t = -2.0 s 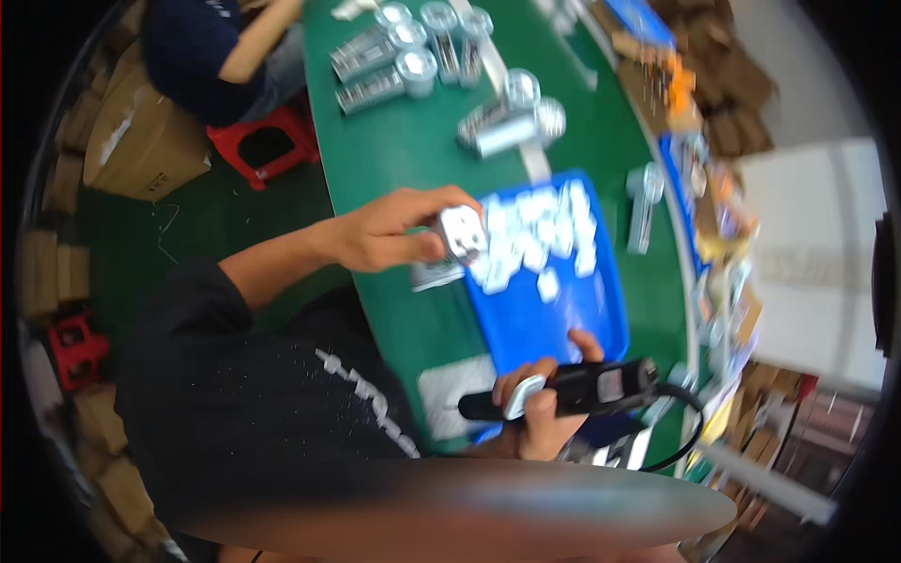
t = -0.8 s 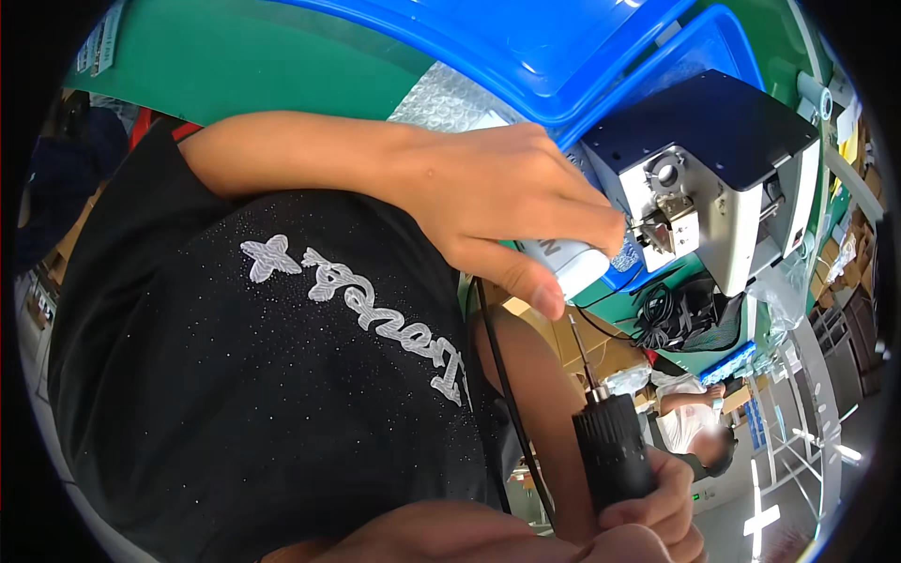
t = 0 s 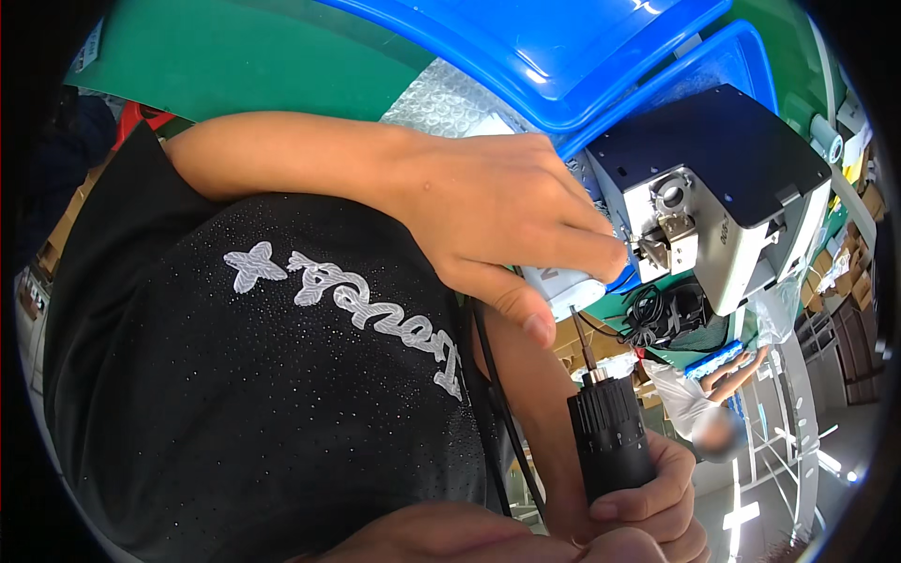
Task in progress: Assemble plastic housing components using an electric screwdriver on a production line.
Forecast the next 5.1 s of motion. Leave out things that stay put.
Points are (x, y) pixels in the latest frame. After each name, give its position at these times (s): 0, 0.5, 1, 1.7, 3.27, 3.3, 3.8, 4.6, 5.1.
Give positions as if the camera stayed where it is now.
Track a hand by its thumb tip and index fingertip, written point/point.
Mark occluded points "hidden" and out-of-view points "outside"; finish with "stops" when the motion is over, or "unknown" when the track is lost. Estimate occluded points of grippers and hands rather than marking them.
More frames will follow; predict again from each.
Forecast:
black electric screwdriver: (614, 450) (684, 429) (652, 443) (648, 417) (725, 361) (710, 354) (693, 453) (572, 463) (592, 451)
pale blue plastic housing: (546, 256) (550, 260) (544, 249) (440, 113) hidden hidden hidden hidden hidden
pale blue plastic housing: hidden hidden hidden hidden (383, 129) (432, 172) (503, 252) (506, 249) (515, 247)
small white end cap: (577, 298) (575, 298) (576, 299) (521, 244) hidden hidden hidden hidden hidden
small white end cap: hidden hidden hidden hidden (544, 336) (501, 317) (527, 312) (534, 323) (544, 314)
left hand: (524, 355)/(584, 270) (530, 348)/(584, 268) (523, 354)/(574, 267) (462, 302)/(540, 187) (322, 289)/(541, 52) (368, 337)/(557, 134) (484, 352)/(553, 287) (480, 368)/(562, 294) (494, 363)/(569, 285)
right hand: outside/(705, 527) (660, 553)/(754, 462) outside/(704, 547) (711, 554)/(737, 560) (544, 357)/(749, 155) (503, 347)/(728, 171) (631, 555)/(751, 472) (650, 555)/(658, 539) outside

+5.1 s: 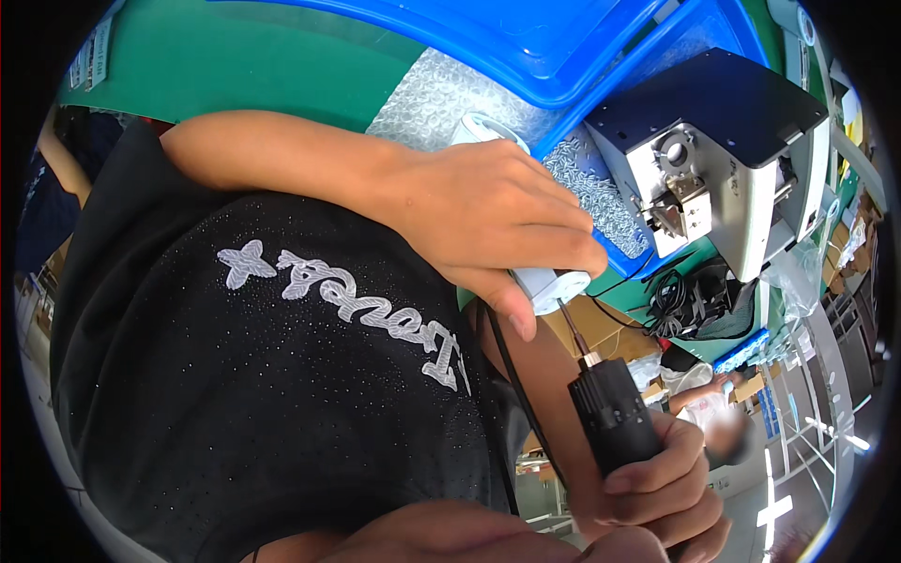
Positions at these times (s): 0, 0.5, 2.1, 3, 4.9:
black electric screwdriver: (622, 434) (640, 424) hidden hidden (646, 438)
pale blue plastic housing: (524, 225) (518, 228) (472, 82) hidden hidden
small white end cap: (560, 291) (552, 290) (562, 216) hidden hidden
left hand: (512, 346)/(583, 261) (502, 343)/(572, 255) (526, 274)/(597, 157) unknown
right hand: outside/(669, 557) (675, 538)/(692, 519) unknown

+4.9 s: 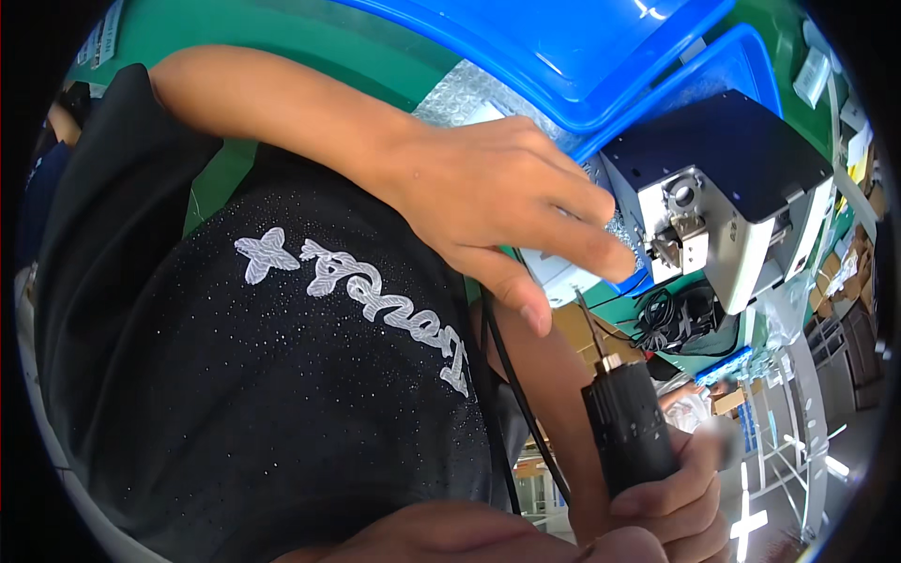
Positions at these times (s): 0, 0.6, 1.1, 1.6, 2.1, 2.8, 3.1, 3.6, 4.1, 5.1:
black electric screwdriver: (633, 443) (625, 435) (660, 429) (661, 426) (662, 421) outside outside hidden (687, 186) (596, 480)
pale blue plastic housing: (535, 225) (541, 218) (540, 220) (544, 217) (531, 208) hidden hidden hidden hidden hidden
pale blue plastic housing: hidden hidden hidden hidden hidden hidden hidden hidden (457, 125) (497, 207)
small white end cap: hidden hidden hidden hidden hidden hidden hidden outside (514, 204) (537, 272)
right hand: outside outside/(643, 546) outside/(725, 508) unknown

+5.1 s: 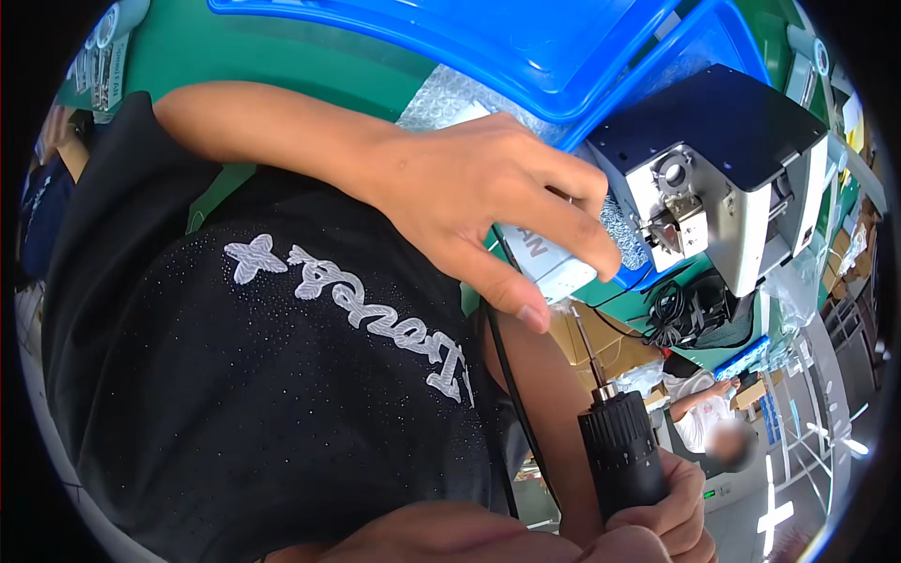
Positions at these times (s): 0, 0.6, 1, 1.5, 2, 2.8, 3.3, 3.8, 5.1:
black electric screwdriver: (625, 462) (632, 427) (679, 431) (622, 476) (657, 435) (662, 415) (708, 399) outside (672, 283)
pale blue plastic housing: (528, 225) (536, 230) (535, 233) (536, 233) (535, 232) (532, 229) (394, 26) hidden hidden
small white end cap: (566, 280) (577, 287) (572, 286) (574, 283) (571, 287) (576, 294) (506, 105) hidden hidden
left hand: (520, 329)/(591, 266) (535, 350)/(594, 276) (518, 341)/(592, 260) (513, 341)/(589, 253) (513, 345)/(586, 256) (541, 349)/(589, 261) (469, 178)/(551, 13) unknown
right hand: outside outside/(711, 540) (715, 546)/(712, 510) outside outside/(709, 559) (757, 545)/(758, 536) (751, 522)/(796, 446) outside (594, 270)/(680, 235)

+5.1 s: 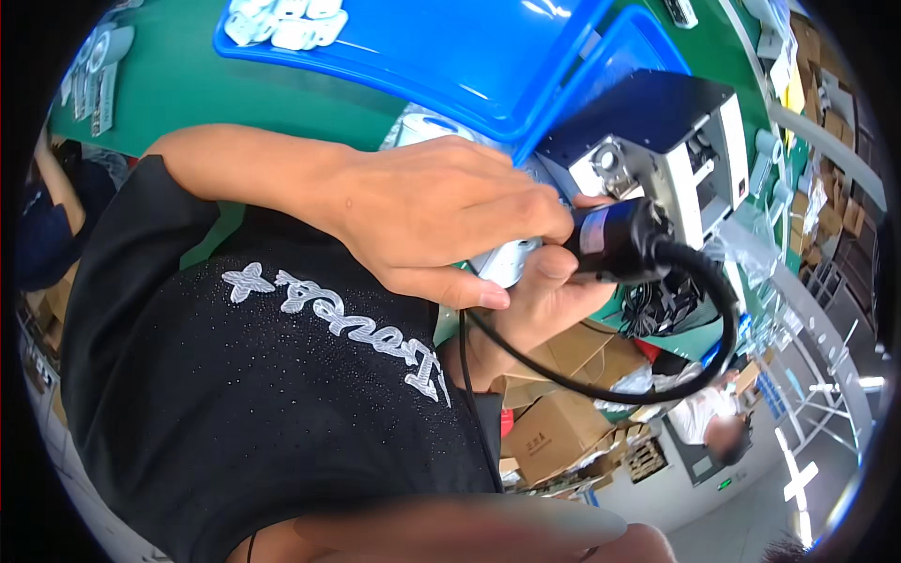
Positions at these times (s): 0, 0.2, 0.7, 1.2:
black electric screwdriver: (608, 239) (661, 371) (607, 373) (619, 380)
pale blue plastic housing: (479, 218) (486, 209) (484, 197) (476, 202)
small white end cap: (518, 262) (516, 248) (522, 243) (520, 255)
right hand: (538, 233)/(611, 206) (658, 467)/(728, 341) (714, 479)/(718, 474) (727, 507)/(727, 497)

